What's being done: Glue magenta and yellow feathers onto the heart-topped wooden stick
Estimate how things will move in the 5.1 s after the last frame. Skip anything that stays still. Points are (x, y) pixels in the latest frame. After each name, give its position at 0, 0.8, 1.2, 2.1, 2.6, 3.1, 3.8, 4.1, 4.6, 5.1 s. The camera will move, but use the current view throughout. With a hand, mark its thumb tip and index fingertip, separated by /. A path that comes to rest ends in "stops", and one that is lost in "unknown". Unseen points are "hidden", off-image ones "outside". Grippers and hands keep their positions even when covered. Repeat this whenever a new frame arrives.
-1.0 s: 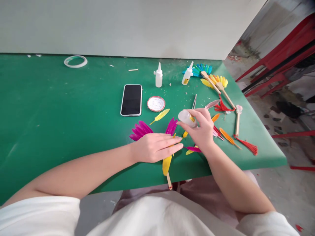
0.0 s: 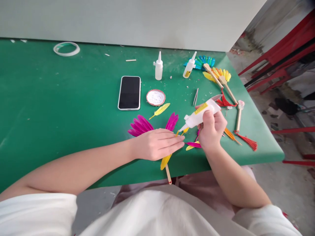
white glue bottle with yellow label: (202, 113) (197, 118) (197, 119) (200, 120) (208, 119) (203, 118) (202, 118) (199, 119) stops
right hand: (207, 110)/(197, 109) (198, 120)/(193, 117) (198, 121)/(193, 119) (200, 122)/(194, 115) (214, 123)/(203, 113) (208, 118)/(198, 115) (206, 118)/(197, 116) (201, 120)/(195, 118) stops

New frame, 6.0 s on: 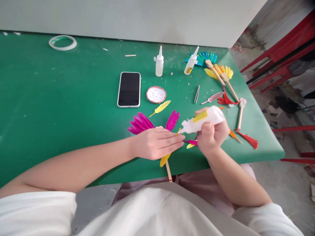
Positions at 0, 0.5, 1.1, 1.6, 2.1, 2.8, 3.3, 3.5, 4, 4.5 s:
white glue bottle with yellow label: (203, 119) (208, 115) (201, 118) (206, 119) (208, 117) (199, 118) (188, 143) (177, 155) (169, 156) (167, 158)
golden yellow feather: (167, 155) (167, 155) (167, 156) (167, 156) (167, 156) (156, 104) (167, 119) (169, 117) (170, 118) (170, 119)
left hand: (172, 146)/(183, 146) (172, 146)/(182, 145) (172, 148)/(182, 148) (172, 148)/(182, 146) (173, 149)/(182, 148) (165, 106)/(167, 104) (171, 122)/(168, 124) stops
right hand: (207, 122)/(198, 114) (205, 120)/(201, 111) (202, 119)/(197, 113) (202, 124)/(199, 115) (207, 119)/(201, 112) (198, 121)/(195, 116) (176, 149)/(174, 140) (171, 159)/(167, 147) (169, 160)/(163, 150) (168, 160)/(165, 152)

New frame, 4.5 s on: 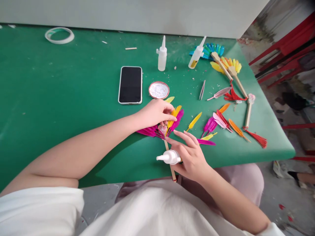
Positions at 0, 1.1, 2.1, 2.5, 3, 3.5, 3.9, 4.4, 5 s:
white glue bottle with yellow label: (171, 157) (167, 156) (175, 153) (167, 154) (166, 151) (168, 150) (167, 149) (168, 146) (211, 135)
golden yellow feather: (174, 117) (172, 117) (172, 116) (172, 117) (173, 116) (172, 117) (173, 117) (173, 116) (175, 123)
left hand: (177, 120)/(172, 119) (175, 119)/(180, 105) (175, 119)/(181, 105) (175, 119)/(180, 105) (175, 118)/(180, 105) (175, 117)/(179, 103) (176, 120)/(179, 103) (176, 119)/(177, 101) (171, 155)/(169, 141)
right hand: (171, 160)/(169, 151) (170, 157)/(167, 151) (174, 154)/(172, 148) (171, 155)/(167, 148) (170, 153)/(163, 137) (171, 151)/(165, 138) (170, 150)/(164, 137) (169, 149)/(165, 138) (193, 133)/(195, 129)

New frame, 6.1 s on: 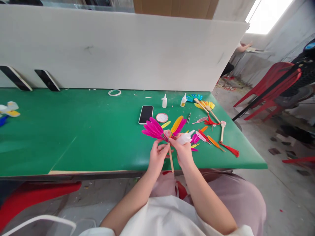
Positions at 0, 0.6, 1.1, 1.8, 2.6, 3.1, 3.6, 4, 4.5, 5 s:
white glue bottle with yellow label: (185, 138) (176, 127) (180, 127) (178, 128) (173, 129) stops
golden yellow feather: (177, 125) (160, 122) (164, 123) (179, 128) (181, 130) (181, 129) (177, 128) (180, 130) stops
heart-topped wooden stick with magenta feathers: (168, 138) (152, 136) (153, 138) (164, 142) stops
left hand: (169, 145)/(165, 141) (154, 140)/(154, 138) (156, 142)/(156, 144) (164, 148)/(164, 148) (165, 149)/(166, 144) (165, 149)/(165, 144) (165, 148)/(164, 148) stops
right hand: (171, 139)/(178, 139) (170, 130)/(177, 131) (173, 131)/(179, 126) (167, 145)/(169, 145) (168, 147)/(170, 150) (168, 147)/(170, 150) (167, 146)/(169, 148) (168, 144)/(169, 145) stops

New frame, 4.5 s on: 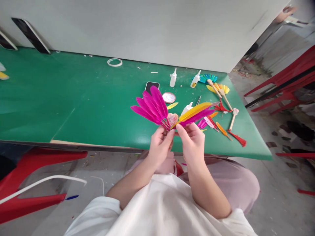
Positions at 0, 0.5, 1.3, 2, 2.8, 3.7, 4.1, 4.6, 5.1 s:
golden yellow feather: (195, 111) (195, 111) (189, 112) (185, 112) (190, 113) (187, 114) (183, 112) (180, 112) (178, 112)
left hand: (176, 129)/(175, 128) (176, 129)/(175, 129) (175, 128)/(172, 128) (173, 127)/(170, 132) (175, 129)/(173, 134) (171, 128)/(170, 135) (170, 126)/(169, 132) stops
right hand: (178, 126)/(178, 126) (179, 126)/(179, 126) (175, 127)/(178, 132) (174, 124)/(174, 122) (176, 121)/(178, 124) (173, 123)/(175, 125) (177, 120)/(176, 119) (178, 117)/(177, 115) (178, 115)/(178, 115)

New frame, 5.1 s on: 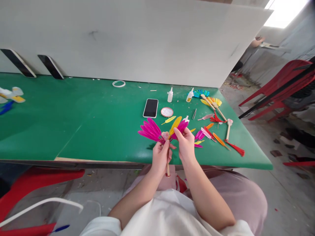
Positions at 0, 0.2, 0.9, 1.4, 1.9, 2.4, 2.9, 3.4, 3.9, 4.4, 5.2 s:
golden yellow feather: (176, 125) (176, 125) (171, 122) (164, 117) (156, 124) (167, 116) (173, 125) (173, 126) (173, 126) (175, 128) (178, 128)
heart-topped wooden stick with magenta feathers: (166, 140) (166, 140) (160, 137) (171, 136) (168, 139) (165, 136) (160, 140) (161, 141) (162, 142) (164, 143) (166, 143)
left hand: (170, 140)/(168, 145) (170, 140)/(168, 145) (164, 139)/(166, 142) (167, 143)/(157, 133) (159, 129)/(152, 123) (171, 146)/(169, 135) (165, 138)/(165, 140) (167, 139)/(166, 142) (169, 141)/(168, 140) (170, 141)/(169, 138) (173, 143)/(172, 141)
right hand: (176, 128)/(175, 128) (177, 127)/(175, 128) (174, 137)/(174, 131) (170, 138)/(169, 140) (167, 140)/(167, 144) (168, 143)/(165, 133) (176, 132)/(179, 122) (176, 132)/(175, 129) (177, 131)/(175, 134) (174, 133)/(174, 131) (174, 134)/(171, 133)

